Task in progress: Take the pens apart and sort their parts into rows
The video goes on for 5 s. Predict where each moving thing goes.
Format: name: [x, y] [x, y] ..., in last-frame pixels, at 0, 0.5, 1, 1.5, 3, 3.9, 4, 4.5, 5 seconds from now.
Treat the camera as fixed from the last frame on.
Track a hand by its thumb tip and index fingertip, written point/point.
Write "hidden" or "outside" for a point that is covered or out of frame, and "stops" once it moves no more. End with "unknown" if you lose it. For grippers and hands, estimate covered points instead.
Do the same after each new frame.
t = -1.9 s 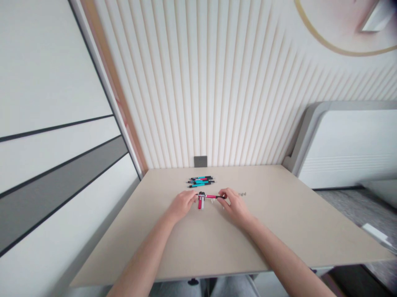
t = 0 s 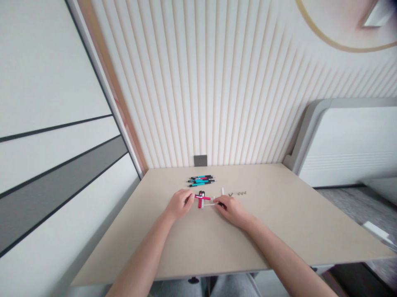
red pen barrel: [203, 198] [204, 202] [189, 182] [192, 182] [208, 200] [208, 200] [208, 200] [214, 198] [208, 201]
black pen grip: [221, 205] [220, 209] [221, 207] [219, 213] [216, 216] stops
white ink refill: [212, 205] [209, 208] [211, 206] [208, 215] [205, 218] stops
left hand: [193, 195]/[191, 203] [198, 199]/[195, 207] [182, 184]/[181, 190] [187, 187]/[189, 182] [203, 198]/[204, 194] [201, 199]/[206, 197] [201, 199]/[206, 195] [204, 209]/[207, 203] [208, 210]/[206, 205]
right hand: [217, 206]/[213, 205] [215, 210]/[212, 211] [217, 207]/[214, 210] [213, 214]/[210, 215] [213, 207]/[212, 209] [214, 206]/[211, 205] [214, 205]/[210, 203] [215, 201]/[216, 203] [207, 209]/[213, 208]

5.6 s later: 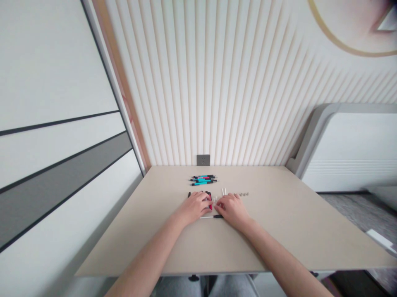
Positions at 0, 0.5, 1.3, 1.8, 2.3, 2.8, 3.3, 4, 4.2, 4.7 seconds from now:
black pen grip: [218, 216] [218, 216] [218, 216] [221, 215] [219, 208] [222, 202] [225, 205] [220, 216] stops
white ink refill: [208, 217] [208, 217] hidden hidden hidden [212, 200] [205, 194] [210, 199] [210, 199] [228, 195]
left hand: [212, 211]/[214, 206] [211, 209]/[213, 204] [215, 218]/[214, 215] [214, 217]/[215, 216] [212, 211]/[215, 211] [207, 199]/[210, 198] [202, 193]/[202, 187] [208, 198]/[209, 193] [208, 197]/[209, 192] [215, 211]/[217, 210]
right hand: [216, 206]/[219, 208] [221, 196]/[223, 201] [219, 198]/[215, 196] [218, 198]/[214, 198] [216, 209]/[214, 209] [219, 203]/[215, 203] [222, 205]/[217, 204] [219, 202]/[217, 202] [218, 203]/[217, 206] [233, 199]/[227, 194]

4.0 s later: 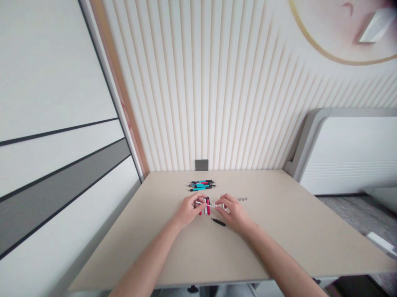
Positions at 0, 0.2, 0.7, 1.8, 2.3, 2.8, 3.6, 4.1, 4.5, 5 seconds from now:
black pen grip: [219, 222] [219, 222] [219, 222] [219, 209] [222, 202] [221, 208] [235, 200] [235, 202] [238, 195] [239, 202]
white ink refill: [207, 205] [208, 204] [226, 200] stops
left hand: [206, 203]/[207, 198] [206, 203]/[207, 197] [214, 217]/[215, 215] [212, 212]/[215, 210] [208, 204]/[209, 203] [212, 209]/[212, 208] [201, 199]/[203, 200] stops
right hand: [218, 207]/[215, 207] [216, 208]/[215, 211] [231, 204]/[225, 198] [217, 212]/[213, 212] [224, 203]/[218, 195] [215, 208]/[210, 209] [234, 200]/[231, 201] [234, 202]/[232, 202] [240, 195]/[235, 194] [234, 198]/[236, 204]

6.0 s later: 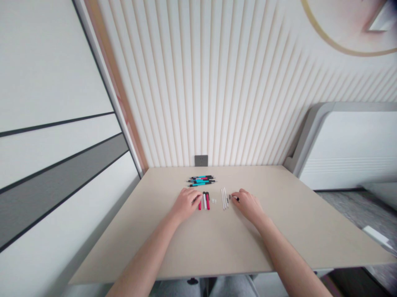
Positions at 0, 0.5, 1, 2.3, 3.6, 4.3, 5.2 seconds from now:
black pen grip: [237, 199] [235, 199] [235, 200] [237, 199] [236, 198] [214, 202] [183, 199]
left hand: [201, 197]/[203, 199] [202, 197]/[203, 199] [202, 197]/[203, 199] [201, 198]/[203, 201] [202, 198]/[203, 201] [211, 210]/[211, 207] [180, 193]/[180, 197]
right hand: [234, 197]/[233, 200] [230, 199]/[228, 199] [230, 200]/[229, 200] [233, 198]/[230, 198] [232, 197]/[232, 198] [211, 206]/[210, 199] [216, 204]/[213, 207]

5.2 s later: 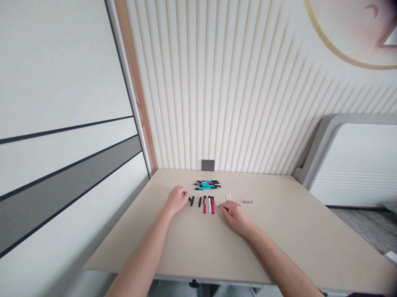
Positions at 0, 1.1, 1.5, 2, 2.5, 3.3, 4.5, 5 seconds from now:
left hand: [186, 193]/[187, 198] [193, 195]/[195, 198] [193, 195]/[195, 196] [196, 197]/[196, 200] [194, 194]/[195, 196] [196, 199]/[197, 199] [196, 208]/[200, 202] [196, 208]/[201, 200]

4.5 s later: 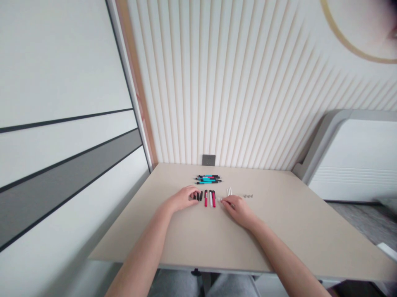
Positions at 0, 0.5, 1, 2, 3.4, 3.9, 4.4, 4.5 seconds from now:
blue pen with black grip: [211, 179] [211, 179] [211, 179] [210, 179] [215, 191] stops
left hand: [198, 201]/[202, 195] [198, 201]/[202, 194] [202, 201]/[207, 194] [199, 202]/[202, 196] [203, 193]/[206, 191] stops
right hand: [223, 202]/[221, 206] [224, 202]/[222, 207] [224, 201]/[221, 206] [222, 180]/[222, 181] [230, 192]/[228, 199] [229, 193]/[226, 190] stops

